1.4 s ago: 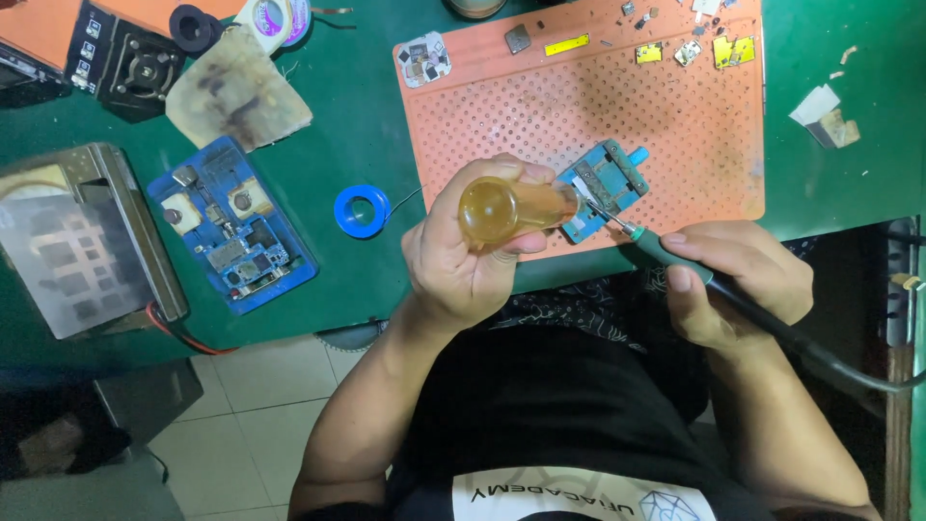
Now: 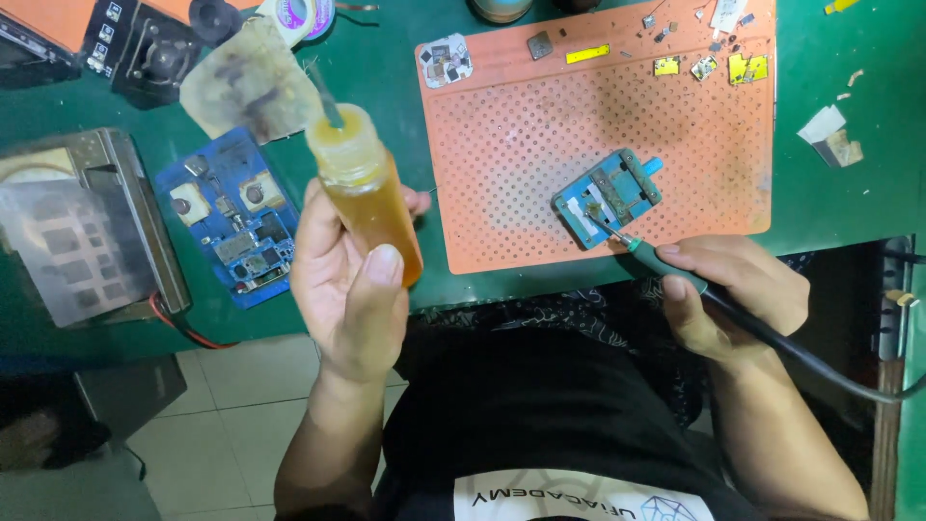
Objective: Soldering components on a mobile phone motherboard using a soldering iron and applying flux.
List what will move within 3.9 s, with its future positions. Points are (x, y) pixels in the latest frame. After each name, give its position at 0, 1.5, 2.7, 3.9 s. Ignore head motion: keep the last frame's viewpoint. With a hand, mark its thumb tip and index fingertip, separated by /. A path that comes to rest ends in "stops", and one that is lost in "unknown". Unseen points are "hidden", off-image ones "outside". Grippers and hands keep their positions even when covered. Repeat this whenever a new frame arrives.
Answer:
amber flux bottle: (370, 203) (333, 72) stops
green-handled soldering iron: (683, 276) (728, 276) (687, 270) (672, 281)
small teal circuit board holder: (606, 197) (606, 197) (568, 211) (567, 214)
left hand: (385, 250)/(393, 187) (589, 288)/(591, 164) (572, 249)/(549, 191) (568, 244)/(546, 201)
right hand: (670, 277)/(669, 259) (718, 284)/(717, 252) (674, 286)/(680, 258) (646, 292)/(649, 260)

